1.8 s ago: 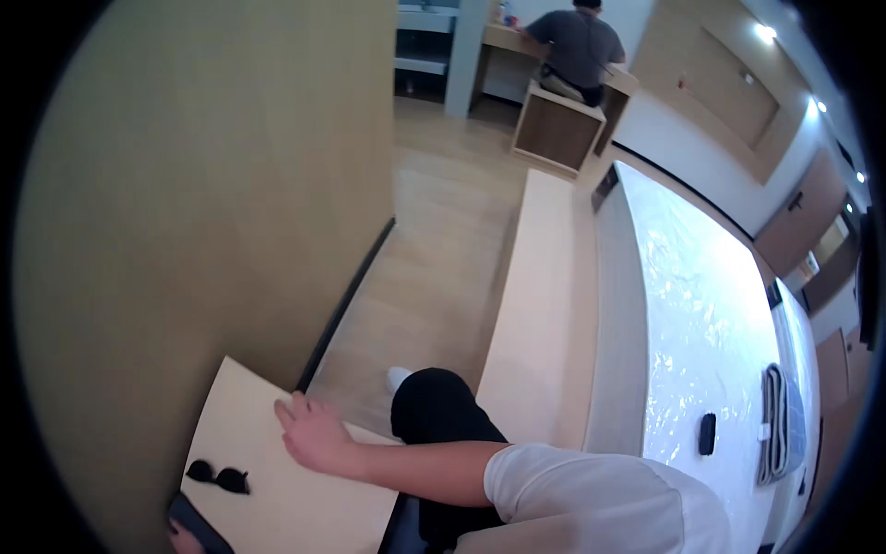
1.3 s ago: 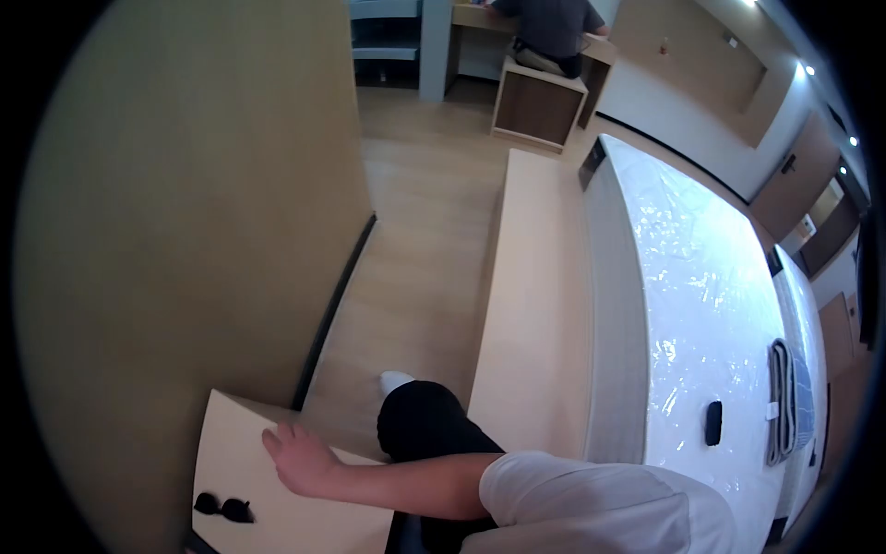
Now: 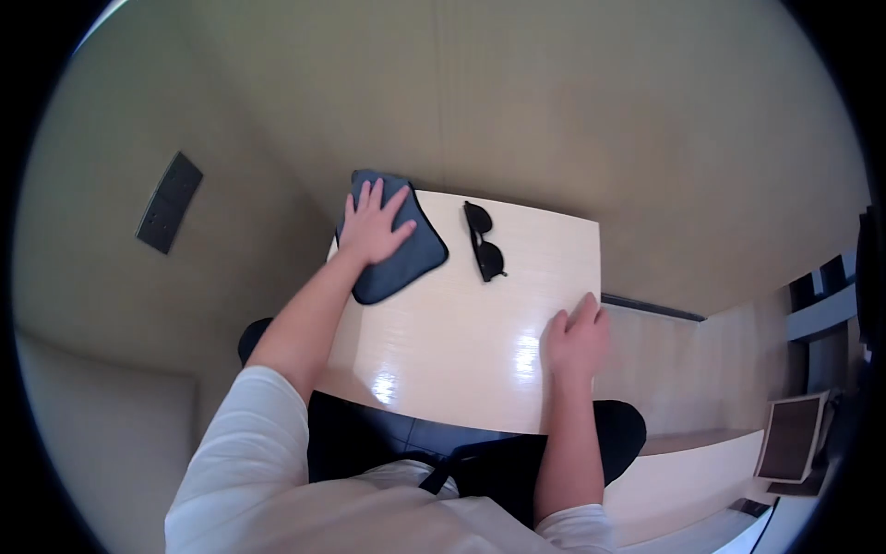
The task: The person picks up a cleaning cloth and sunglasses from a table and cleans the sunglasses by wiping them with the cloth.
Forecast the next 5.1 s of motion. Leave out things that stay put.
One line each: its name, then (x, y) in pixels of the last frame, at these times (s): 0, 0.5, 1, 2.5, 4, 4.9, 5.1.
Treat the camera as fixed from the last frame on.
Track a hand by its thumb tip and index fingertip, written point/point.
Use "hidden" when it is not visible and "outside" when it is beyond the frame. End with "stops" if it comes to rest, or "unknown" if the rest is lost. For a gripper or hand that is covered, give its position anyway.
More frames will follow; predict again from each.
grey and green cleaning cloth: (392, 241) (401, 215) (412, 330) (508, 380) (485, 361) (420, 343) (488, 359)
black sunglasses: (483, 241) (483, 241) (483, 241) (483, 241) (458, 323) (374, 272) (371, 274)
left hand: (411, 226)/(400, 189) (413, 185)/(396, 183) (441, 383)/(449, 329) (372, 271)/(353, 238) (376, 272)/(354, 240) (374, 273)/(361, 250) (369, 269)/(360, 254)
right hand: (566, 316)/(592, 296) (571, 317)/(594, 299) (570, 315)/(587, 300) (464, 405)/(491, 365) (457, 368)/(476, 328) (397, 374)/(399, 333) (464, 372)/(483, 330)

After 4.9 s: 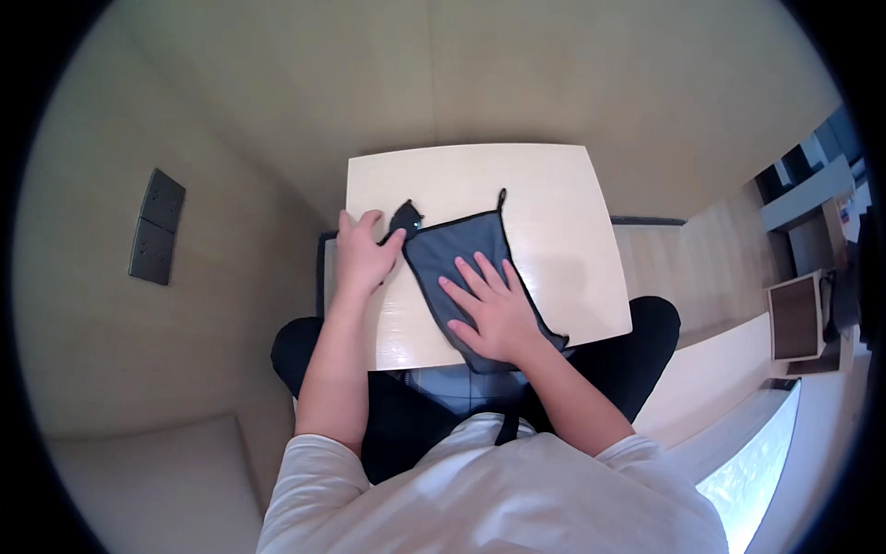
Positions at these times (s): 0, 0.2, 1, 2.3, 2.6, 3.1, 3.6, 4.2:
grey and green cleaning cloth: (473, 284) (538, 282) (482, 195) (449, 189) (473, 235) (586, 257) (497, 192) (460, 316)
black sunglasses: (397, 233) (395, 236) (386, 234) (383, 223) (383, 218) (378, 219) (358, 199) (328, 214)
left hand: (399, 233)/(377, 215) (394, 230)/(377, 220) (387, 237)/(375, 233) (378, 230)/(372, 230) (385, 224)/(375, 224) (372, 218)/(365, 225) (353, 200)/(354, 208) (323, 221)/(331, 221)
right hand: (458, 323)/(450, 280) (518, 302)/(524, 256) (462, 180)/(467, 146) (420, 181)/(427, 143) (445, 269)/(449, 221) (563, 245)/(581, 210) (460, 202)/(475, 165) (453, 373)/(440, 326)

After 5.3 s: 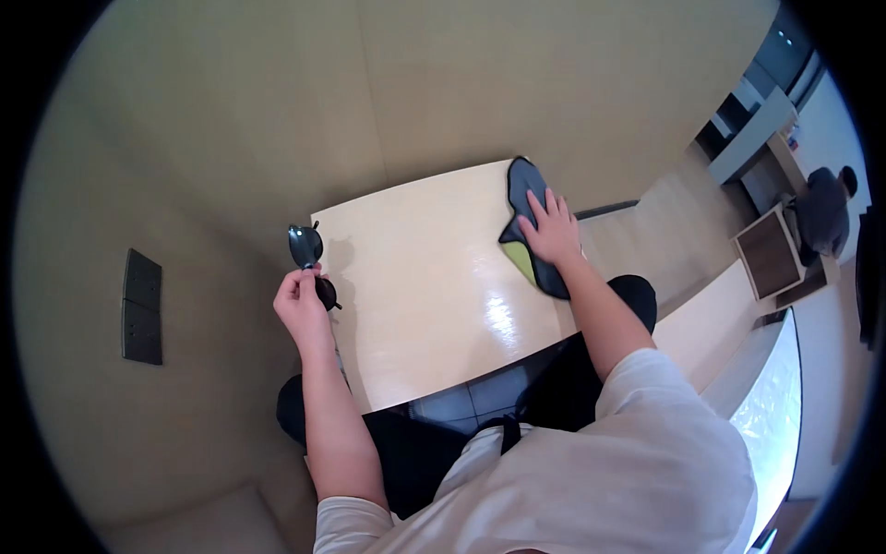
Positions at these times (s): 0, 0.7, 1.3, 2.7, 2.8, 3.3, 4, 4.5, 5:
grey and green cleaning cloth: (530, 229) (398, 339) (503, 215) (535, 316) (535, 315) (497, 325) (545, 340) (535, 325) (510, 319)
black sunglasses: (313, 267) (326, 264) (332, 268) (383, 307) (388, 306) (435, 332) (516, 346) (508, 329) (503, 341)
left hand: (307, 270)/(316, 273) (321, 269)/(325, 270) (331, 270)/(331, 277) (381, 305)/(375, 316) (385, 306)/(379, 316) (433, 337)/(429, 344) (522, 370)/(521, 371) (517, 348)/(516, 355) (498, 350)/(502, 341)
right hand: (520, 221)/(531, 193) (366, 356)/(348, 312) (483, 202)/(496, 174) (526, 336)/(535, 299) (526, 341)/(528, 307) (521, 302)/(499, 297) (539, 363)/(536, 350) (528, 323)/(525, 302) (492, 290)/(486, 287)

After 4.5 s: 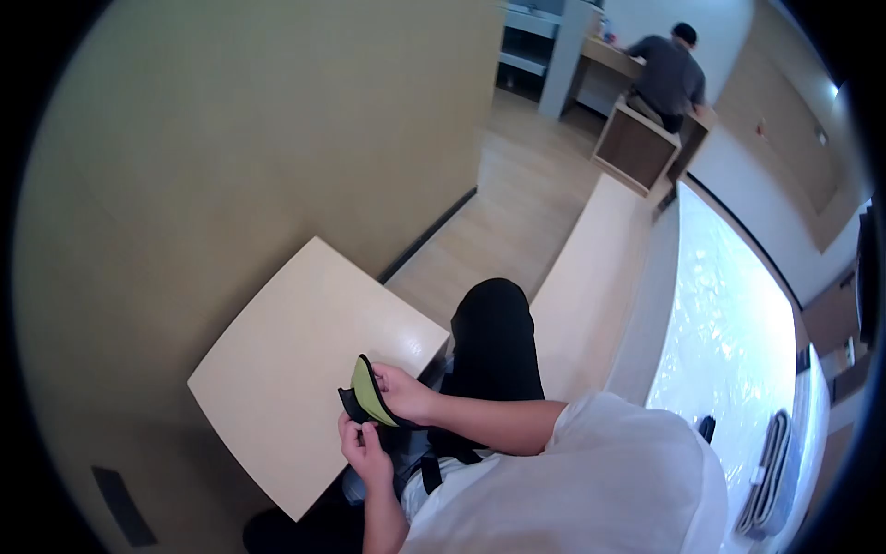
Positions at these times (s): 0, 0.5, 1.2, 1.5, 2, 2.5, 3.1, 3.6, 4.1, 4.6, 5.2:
grey and green cleaning cloth: (372, 395) (346, 403) (374, 361) (371, 363) (361, 367) (336, 387) (339, 387) (338, 387) (339, 386) (339, 386) (348, 389)
black sunglasses: (353, 410) (354, 422) (345, 346) (345, 349) (334, 360) (300, 384) (317, 393) (319, 396) (324, 401) (308, 396) (335, 400)
left hand: (369, 421)/(374, 426) (355, 430)/(356, 421) unknown
right hand: (363, 397)/(354, 380) (318, 389)/(312, 388) (336, 303)/(327, 310) (335, 306)/(325, 312) (326, 319)/(315, 326) (302, 363)/(291, 346) (306, 370)/(295, 359) (304, 367)/(295, 358) (311, 376)/(292, 360) (309, 371)/(291, 365) (306, 368)/(299, 370)

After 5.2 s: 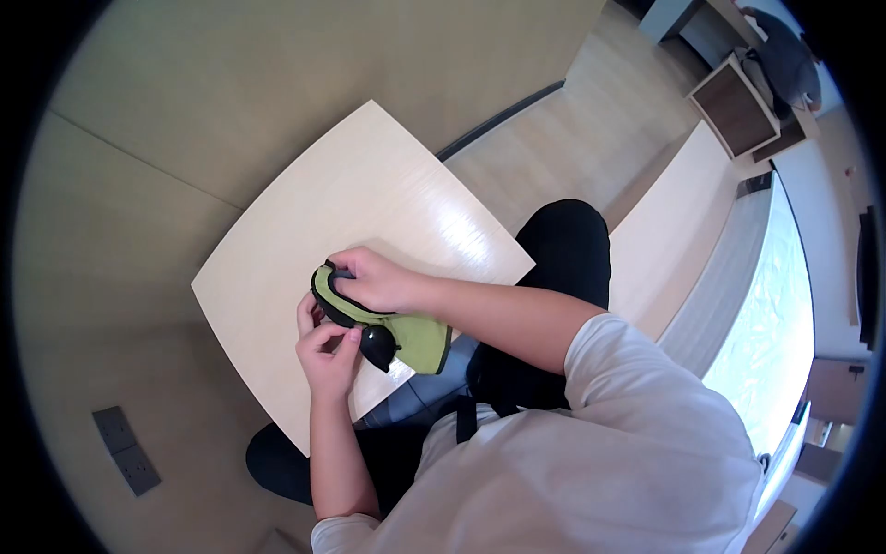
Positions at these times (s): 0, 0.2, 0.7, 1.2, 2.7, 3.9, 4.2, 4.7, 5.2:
grey and green cleaning cloth: (383, 321) (380, 319) (376, 320) (373, 321) (374, 320) (362, 344) (367, 343) stops
black sunglasses: (365, 334) (336, 331) (351, 337) (324, 324) (319, 317) (300, 307) (307, 299) (307, 293) (313, 284)
left hand: (356, 329)/(354, 330) (335, 327)/(336, 334) (341, 324)/(344, 326) (326, 324)/(328, 327) (323, 320)/(324, 319) (290, 319)/(297, 316) (297, 314)/(305, 309) (295, 314)/(302, 298) (306, 313)/(316, 287)
right hand: (331, 287)/(320, 290) (331, 287)/(317, 287) (336, 310)/(318, 291) (335, 294)/(310, 278) (328, 276)/(314, 277) (329, 346)/(307, 316) (324, 335)/(311, 306) (333, 328)/(307, 308) (323, 301)/(316, 300)

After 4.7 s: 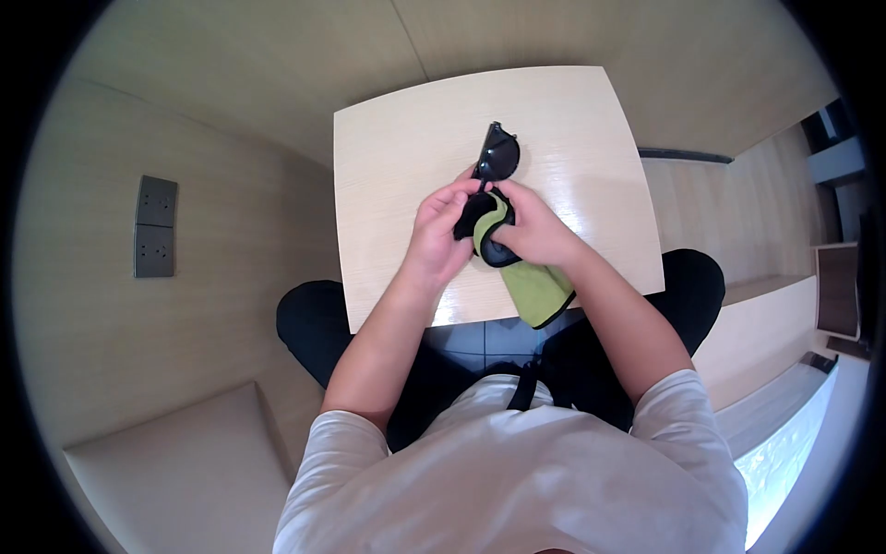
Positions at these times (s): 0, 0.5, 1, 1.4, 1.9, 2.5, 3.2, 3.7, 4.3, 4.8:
black sunglasses: (487, 180) (496, 176) (483, 173) (473, 176) (494, 178) (496, 172) (516, 174) stops
left hand: (461, 191)/(479, 181) (472, 197)/(496, 181) (467, 196)/(491, 176) (460, 188)/(491, 177) (455, 189)/(495, 183) (457, 208)/(497, 187) unknown
right hand: (488, 227)/(472, 195) (494, 198)/(485, 193) (482, 230)/(478, 189) (493, 205)/(478, 187) (489, 205)/(482, 195) (489, 220)/(487, 191) (515, 205)/(509, 181) (514, 205)/(509, 182) (515, 204)/(510, 181) (509, 216)/(500, 194)

